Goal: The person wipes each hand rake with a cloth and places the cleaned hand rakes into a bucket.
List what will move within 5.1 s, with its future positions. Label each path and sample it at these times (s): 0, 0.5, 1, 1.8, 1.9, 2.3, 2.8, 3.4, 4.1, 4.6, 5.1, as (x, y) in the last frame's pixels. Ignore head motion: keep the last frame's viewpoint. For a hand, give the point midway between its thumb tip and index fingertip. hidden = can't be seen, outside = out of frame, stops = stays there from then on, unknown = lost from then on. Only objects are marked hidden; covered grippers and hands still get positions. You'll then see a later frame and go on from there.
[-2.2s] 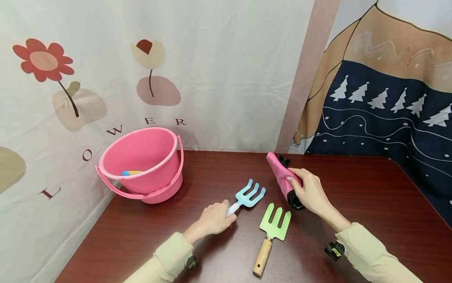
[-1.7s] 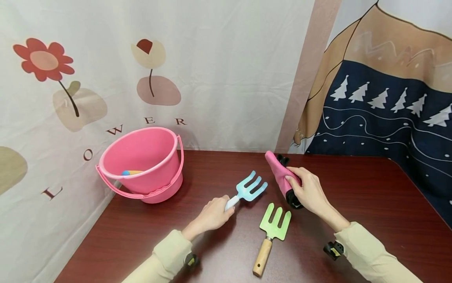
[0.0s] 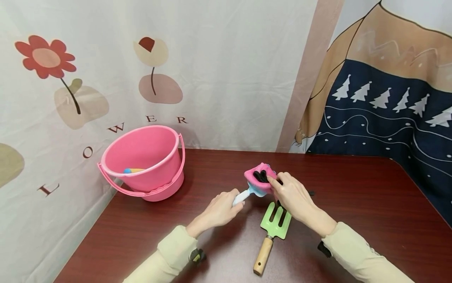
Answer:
light blue hand rake with white handle: (251, 190) (248, 189) (250, 188) (250, 189) (250, 189) (247, 186) (249, 184) (244, 192) (249, 187) (243, 182) (241, 171)
pink cloth with black trim: (263, 178) (278, 166) (258, 177) (260, 178) (261, 178) (274, 165) (260, 171) (252, 181) (262, 176) (283, 164) (283, 174)
left hand: (234, 204) (229, 204) (231, 203) (231, 203) (231, 202) (228, 202) (231, 199) (234, 199) (231, 201) (225, 198) (224, 190)
right hand: (265, 184) (280, 165) (261, 178) (262, 184) (263, 183) (276, 169) (264, 173) (253, 186) (267, 176) (287, 160) (283, 167)

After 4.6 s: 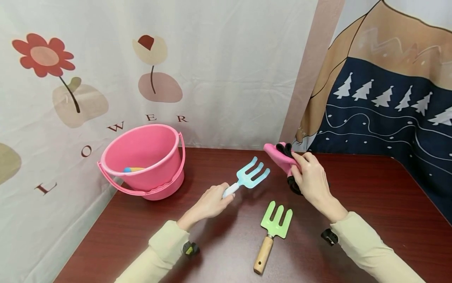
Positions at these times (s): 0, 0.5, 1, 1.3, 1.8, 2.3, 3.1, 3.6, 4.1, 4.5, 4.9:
light blue hand rake with white handle: (243, 181) (241, 170) (251, 169) (253, 172) (252, 176) (250, 183) (244, 172) (252, 173) (253, 175) (249, 178) (246, 184)
pink cloth with black trim: (284, 163) (284, 173) (270, 192) (269, 189) (276, 184) (284, 178) (284, 175) (268, 188) (271, 185) (279, 178) (283, 169)
left hand: (225, 197) (225, 189) (233, 189) (236, 192) (234, 197) (229, 201) (227, 191) (236, 193) (235, 197) (230, 198) (225, 201)
right hand: (287, 159) (284, 166) (267, 181) (264, 181) (272, 174) (277, 169) (282, 169) (263, 177) (267, 174) (273, 167) (281, 162)

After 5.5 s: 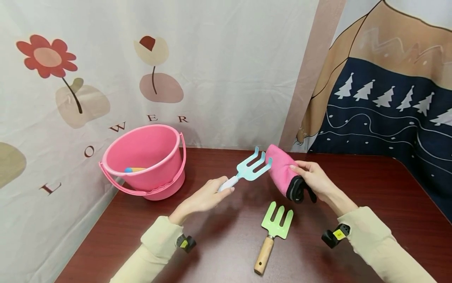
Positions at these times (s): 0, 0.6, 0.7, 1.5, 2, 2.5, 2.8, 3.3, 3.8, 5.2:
light blue hand rake with white handle: (243, 174) (253, 174) (253, 174) (247, 183) (243, 189) (233, 174) (223, 162) (186, 135) (144, 132) (157, 158)
pink cloth with black trim: (285, 173) (267, 188) (268, 188) (281, 178) (278, 171) (286, 168) (289, 167) (295, 168) stops
left hand: (224, 192) (234, 195) (234, 195) (225, 200) (220, 203) (212, 190) (204, 179) (167, 155) (126, 151) (144, 162)
right hand: (283, 166) (263, 177) (264, 176) (274, 169) (278, 163) (286, 160) (289, 160) (294, 160) stops

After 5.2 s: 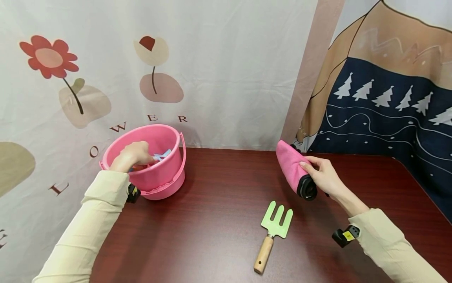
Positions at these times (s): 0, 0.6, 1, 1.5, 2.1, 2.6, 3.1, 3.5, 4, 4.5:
light blue hand rake with white handle: (157, 158) (152, 161) (149, 163) (145, 165) stops
pink cloth with black trim: (295, 169) (295, 170) (293, 170) (293, 171) (294, 171) (293, 172) (291, 174) stops

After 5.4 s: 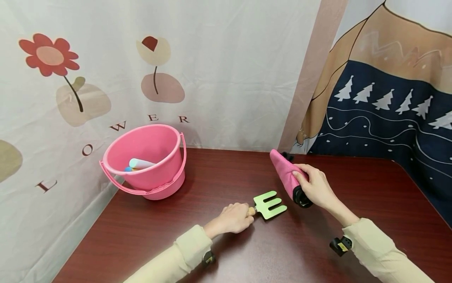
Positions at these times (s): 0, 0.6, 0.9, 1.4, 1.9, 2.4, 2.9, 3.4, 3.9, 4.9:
green hand rake with wooden handle: (259, 208) (256, 191) (253, 195) (254, 195) (255, 191) (253, 188) (250, 192) (253, 190) (255, 188) (252, 185)
pink cloth with black trim: (289, 178) (269, 181) (259, 183) (261, 181) (281, 169) (272, 167) (254, 180) (259, 177) (276, 168) (266, 168)
left hand: (242, 220) (240, 205) (241, 205) (240, 206) (237, 205) (235, 202) (239, 202) (239, 202) (236, 202) (234, 198)
right hand: (288, 170) (269, 182) (260, 190) (263, 190) (285, 176) (275, 171) (257, 187) (263, 183) (279, 171) (269, 170)

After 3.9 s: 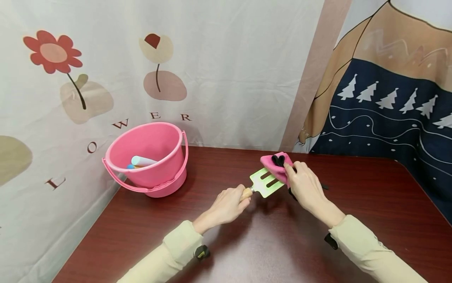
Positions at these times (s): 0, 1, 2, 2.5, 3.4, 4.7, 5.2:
green hand rake with wooden handle: (256, 187) (254, 184) (256, 187) (255, 186) (251, 172) (253, 181) (249, 182)
pink cloth with black trim: (278, 167) (268, 167) (264, 174) (278, 167) (287, 182) (280, 186) (291, 170)
left hand: (238, 200) (236, 197) (240, 198) (238, 199) (235, 188) (237, 196) (232, 196)
right hand: (281, 170) (271, 169) (268, 179) (281, 169) (283, 174) (276, 175) (290, 164)

